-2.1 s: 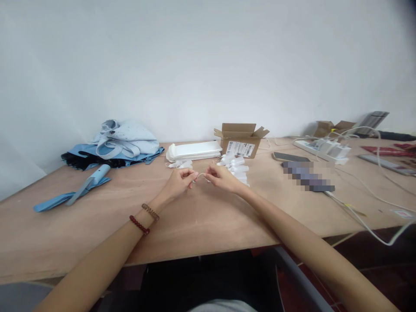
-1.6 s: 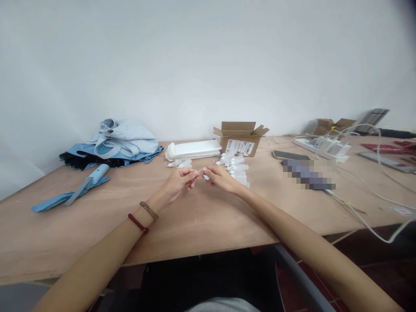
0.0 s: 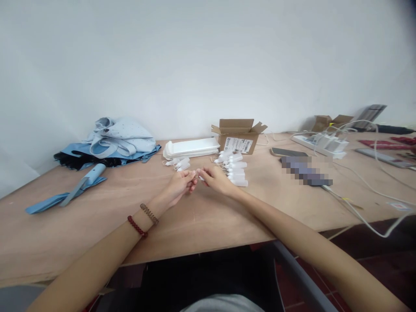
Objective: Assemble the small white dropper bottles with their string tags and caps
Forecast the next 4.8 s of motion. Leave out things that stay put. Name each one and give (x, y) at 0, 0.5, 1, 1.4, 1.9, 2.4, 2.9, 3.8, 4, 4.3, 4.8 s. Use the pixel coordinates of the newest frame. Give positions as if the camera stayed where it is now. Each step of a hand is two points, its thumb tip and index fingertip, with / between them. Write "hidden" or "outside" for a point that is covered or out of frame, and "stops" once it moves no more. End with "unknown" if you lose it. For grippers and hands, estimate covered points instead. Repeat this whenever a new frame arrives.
small white dropper bottle: (202, 178) (200, 179) (202, 179) (198, 171) (195, 170) (197, 170) (199, 173) (199, 174) (198, 173) (195, 163) (200, 170)
left hand: (199, 173)/(196, 181) (200, 174)/(196, 180) (199, 173)/(198, 179) (191, 169)/(188, 173) (186, 165)/(184, 169) (187, 171)/(184, 174) (192, 175)/(188, 179) (190, 174)/(187, 180) (191, 174)/(187, 179) (186, 167)/(183, 171) (192, 172)/(191, 175)
right hand: (197, 170)/(204, 183) (198, 172)/(200, 180) (198, 171)/(201, 178) (201, 168)/(202, 171) (199, 176)/(200, 173) (204, 173)/(203, 175) (206, 172)/(204, 172) (205, 176)/(203, 175) (204, 174)/(203, 173) (209, 163)/(209, 157) (201, 172)/(201, 171)

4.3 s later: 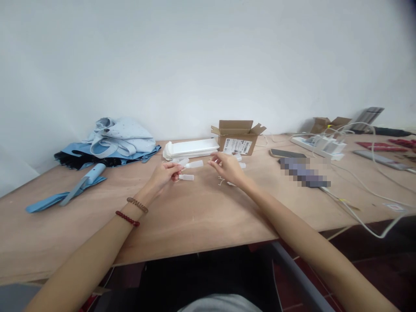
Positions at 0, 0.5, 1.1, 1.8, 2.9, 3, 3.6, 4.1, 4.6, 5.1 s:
small white dropper bottle: (195, 164) (200, 171) (200, 172) (181, 157) stops
small white dropper bottle: hidden hidden hidden hidden (230, 164) (230, 164) (230, 164) (231, 165) (229, 163) (207, 168)
left hand: (186, 168)/(183, 172) (192, 172)/(190, 175) (194, 172)/(191, 179) (173, 160)/(173, 165) (169, 160)/(168, 162) (170, 160)/(169, 162) (170, 163)/(167, 160) (173, 162)/(172, 159) (181, 162)/(183, 158) (199, 173)/(199, 174)
right hand: (209, 163)/(209, 158) (201, 172)/(201, 172) (201, 174)/(200, 171) (221, 162)/(219, 159) (237, 165)/(231, 164) (237, 165)/(231, 164) (240, 167)/(233, 164) (241, 168)/(235, 165) (230, 164)/(227, 163) (211, 164)/(208, 168)

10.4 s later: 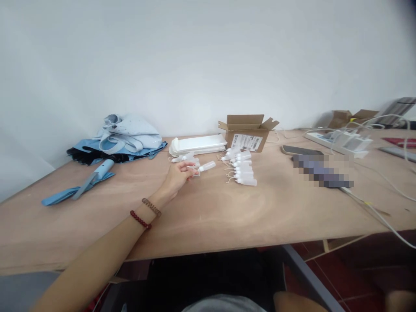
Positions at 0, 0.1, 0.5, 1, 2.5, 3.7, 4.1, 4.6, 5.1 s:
small white dropper bottle: (207, 166) (206, 167) (206, 167) (208, 165) (206, 164) (190, 165) stops
small white dropper bottle: hidden hidden hidden hidden hidden (240, 155) (240, 155) (213, 162) (214, 161)
left hand: (197, 171)/(195, 166) (198, 171)/(195, 166) (198, 171)/(196, 166) (198, 169)/(195, 164) (198, 168)/(196, 172) (181, 163)/(180, 167) (176, 163)/(178, 164) (198, 165)/(199, 167) (202, 169)/(201, 173)

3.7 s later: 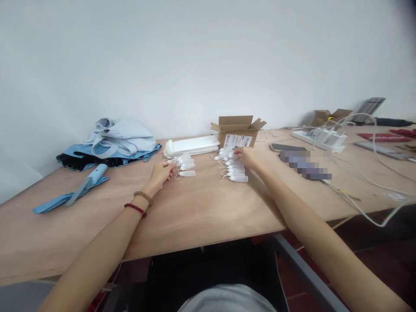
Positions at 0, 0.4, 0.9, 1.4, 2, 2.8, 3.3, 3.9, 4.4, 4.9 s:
small white dropper bottle: (233, 154) (233, 155) (208, 162) (209, 161) (207, 164) (207, 165) (206, 165) (206, 166) (204, 170) (201, 173)
left hand: (177, 164)/(177, 168) (173, 164)/(175, 165) (193, 165)/(195, 167) (198, 168)/(197, 172) (198, 169)/(196, 173) (198, 170)/(196, 172) (197, 169)/(196, 172) (197, 171)/(195, 173) (197, 174)/(195, 178) (196, 174)/(193, 178)
right hand: (240, 158)/(234, 154) (237, 156)/(234, 153) (213, 162)/(208, 161) (213, 160)/(208, 158) (209, 164)/(206, 161) (208, 164)/(207, 162) (209, 164)/(207, 162) (208, 165)/(205, 163) (208, 170)/(204, 167) (207, 174)/(201, 172)

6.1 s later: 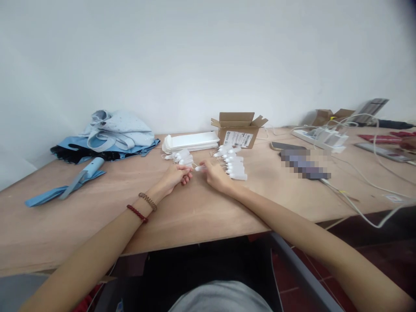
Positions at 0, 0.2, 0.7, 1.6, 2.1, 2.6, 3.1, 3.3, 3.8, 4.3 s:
small white dropper bottle: (200, 168) (199, 170) (199, 171) (193, 157) (185, 168) (185, 168) (187, 166) (187, 166) hidden hidden
small white dropper bottle: hidden hidden hidden hidden (232, 151) (232, 150) (232, 149) (229, 147) (206, 157) (205, 158)
left hand: (192, 171)/(194, 171) (192, 172)/(194, 174) (192, 173)/(194, 175) (183, 161)/(182, 164) (180, 162)/(178, 166) (184, 161)/(179, 170) (183, 167)/(183, 168) (180, 167)/(183, 168) (195, 168)/(194, 166) (193, 170)/(194, 171)
right hand: (206, 172)/(199, 166) (206, 175)/(199, 168) (204, 175)/(199, 171) (208, 159)/(207, 155) (238, 152)/(232, 147) (239, 153)/(232, 148) (238, 150)/(233, 145) (236, 147)/(231, 144) (214, 154)/(208, 153) (214, 157)/(205, 155)

